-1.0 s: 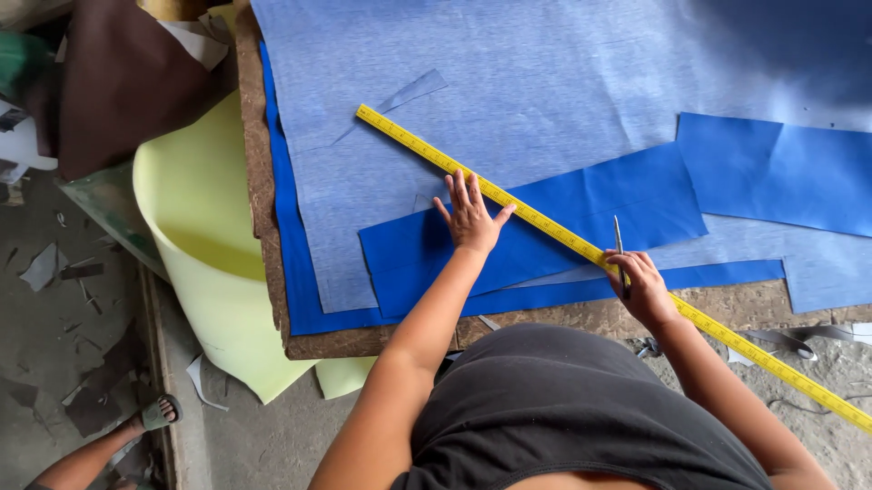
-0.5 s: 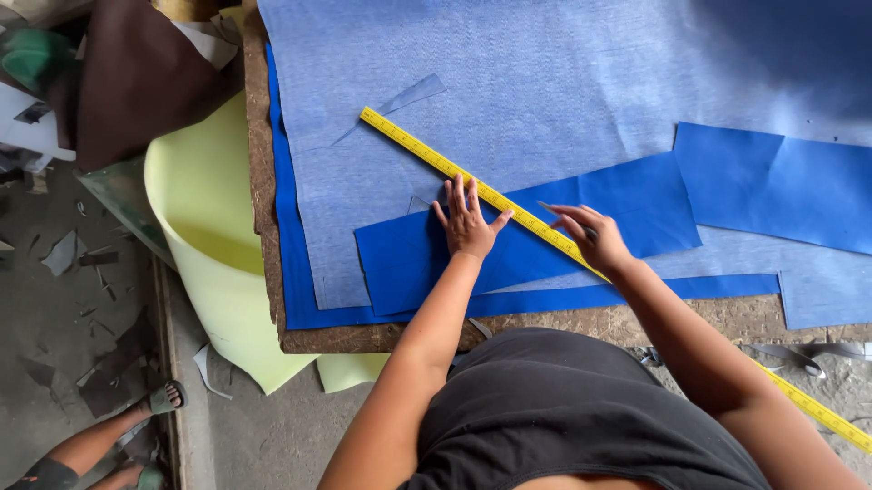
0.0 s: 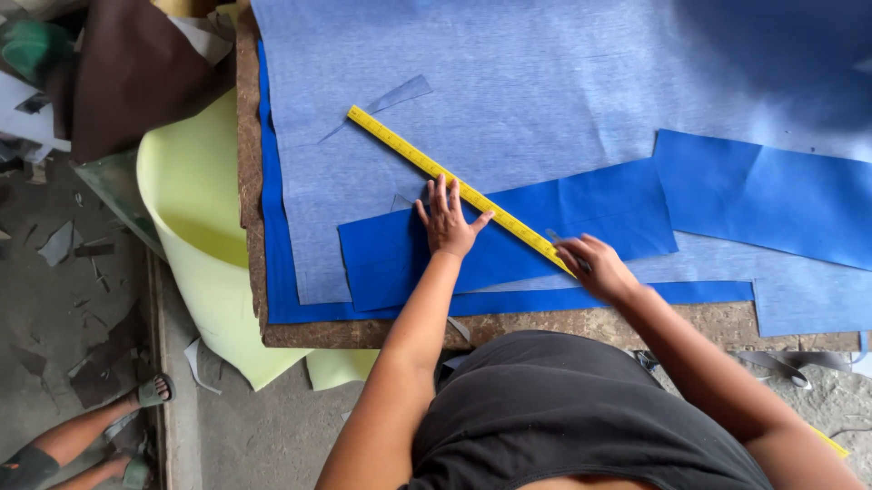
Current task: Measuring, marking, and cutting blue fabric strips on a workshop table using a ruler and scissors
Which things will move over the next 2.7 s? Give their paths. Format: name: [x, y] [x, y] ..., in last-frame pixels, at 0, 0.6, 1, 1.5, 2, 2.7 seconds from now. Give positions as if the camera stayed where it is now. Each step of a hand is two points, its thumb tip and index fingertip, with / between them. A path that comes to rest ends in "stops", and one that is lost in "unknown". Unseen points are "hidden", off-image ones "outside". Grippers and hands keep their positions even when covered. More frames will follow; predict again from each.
long yellow ruler: [575, 272] [648, 295] [704, 339] [742, 332] [765, 314] [786, 296]
silver pen: [567, 249] [684, 300] [740, 387] [783, 407] [817, 342] [837, 318]
shorter blue fabric strip: [508, 237] [491, 205] [472, 82] [471, 66] stops
longer blue fabric strip: [788, 201] [788, 201] [788, 201] [788, 201] [812, 229] [596, 227]
dark-handled scissors: hidden outside outside outside outside [763, 245]
left hand: [494, 214]/[456, 179] [517, 213]/[511, 185] [524, 110]/[522, 71] [649, 281]/[660, 241] [647, 264]/[652, 241] [441, 246]/[437, 245]
right hand: [556, 254]/[551, 247] [644, 302]/[661, 304] [696, 367]/[717, 382] [734, 385]/[758, 403] [763, 337]/[794, 344] [798, 318]/[818, 318]

